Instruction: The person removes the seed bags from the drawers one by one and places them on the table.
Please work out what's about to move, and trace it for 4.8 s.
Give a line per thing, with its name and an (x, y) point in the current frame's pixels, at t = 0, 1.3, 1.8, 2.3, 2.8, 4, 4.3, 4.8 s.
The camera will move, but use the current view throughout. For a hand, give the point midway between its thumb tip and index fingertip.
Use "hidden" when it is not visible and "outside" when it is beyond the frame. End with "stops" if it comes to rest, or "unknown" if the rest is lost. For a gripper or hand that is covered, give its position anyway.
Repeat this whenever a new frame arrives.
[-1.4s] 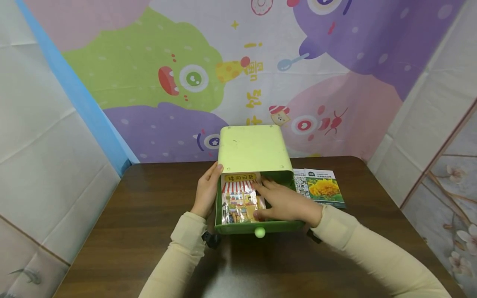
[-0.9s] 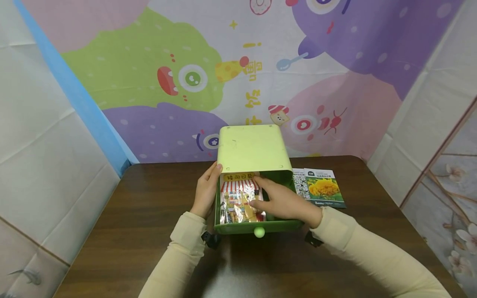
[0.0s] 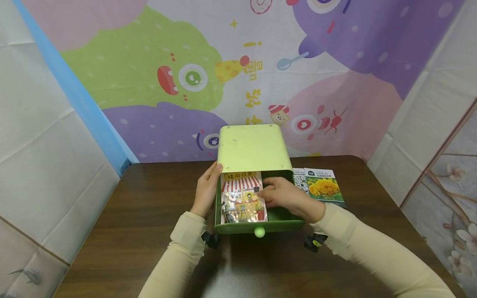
pink seed bag with striped awning picture: (244, 198) (247, 196) (253, 196) (258, 205) (273, 189) (348, 147) (354, 162) (352, 174)
right hand: (258, 183) (254, 198) (259, 193) (266, 202) (282, 187) (352, 155) (356, 169) unknown

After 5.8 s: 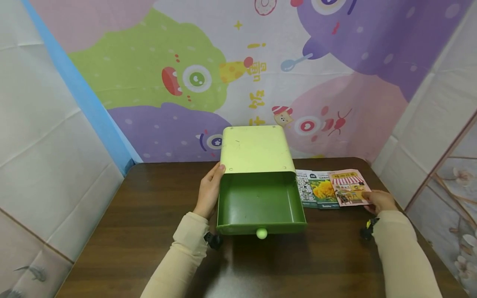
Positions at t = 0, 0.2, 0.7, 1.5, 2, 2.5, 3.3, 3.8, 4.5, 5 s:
right hand: (356, 194) (359, 195) (360, 196) (361, 187) (341, 162) (308, 169) (271, 218) (259, 236) (255, 243) (256, 236)

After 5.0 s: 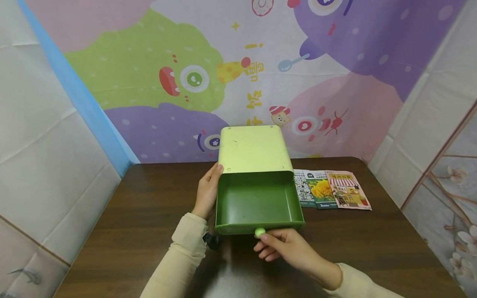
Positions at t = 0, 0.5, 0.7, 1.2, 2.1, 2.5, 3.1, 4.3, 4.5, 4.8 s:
green drawer with round knob: (259, 204) (259, 202) (259, 201) (259, 195) (257, 184) (257, 181) stops
green drawer with round knob: hidden hidden hidden hidden (244, 198) (244, 198) (244, 198) (254, 195) stops
right hand: (254, 236) (254, 230) (254, 226) (253, 211) (251, 191) (251, 186) (252, 184) (251, 199) stops

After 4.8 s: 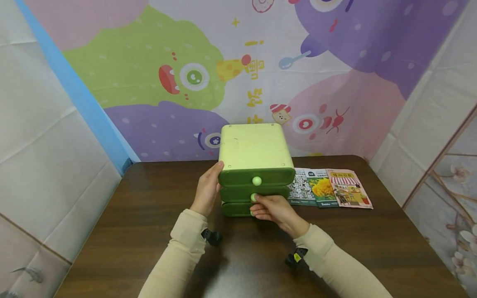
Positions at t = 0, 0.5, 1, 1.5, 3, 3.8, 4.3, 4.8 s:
green drawer with round knob: (255, 195) (256, 197) (256, 200) (257, 205) (259, 216) stops
right hand: (250, 197) (251, 201) (251, 207) (252, 216) (254, 241) (255, 245) (256, 247) (264, 238)

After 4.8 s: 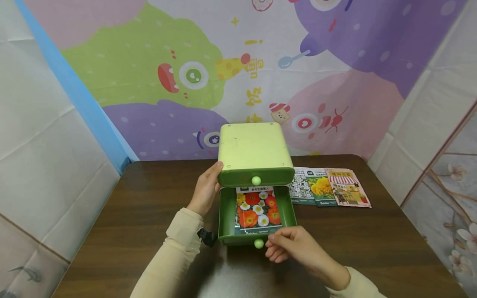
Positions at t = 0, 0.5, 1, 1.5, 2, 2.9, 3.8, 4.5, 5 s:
seed bag with red and white poppies: (258, 210) (258, 210) (258, 210) (256, 210) (253, 210) (249, 211) stops
right hand: (263, 237) (271, 204) (258, 202) (253, 202) (250, 207) (248, 206) (249, 202) (256, 193) (254, 205)

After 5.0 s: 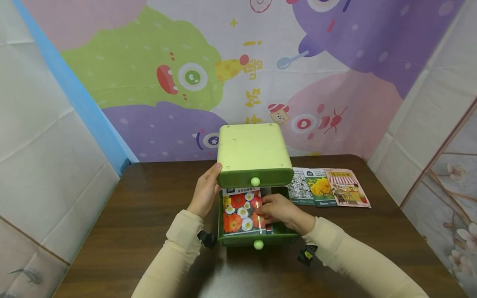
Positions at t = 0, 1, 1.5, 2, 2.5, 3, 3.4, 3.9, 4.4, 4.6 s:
seed bag with red and white poppies: (244, 212) (249, 210) (255, 209) (261, 219) (273, 226) (302, 198) (328, 189) (328, 205) (318, 220) (316, 224)
right hand: (253, 206) (255, 202) (261, 203) (267, 212) (279, 215) (306, 195) (329, 189) (329, 205) (321, 218) (320, 221)

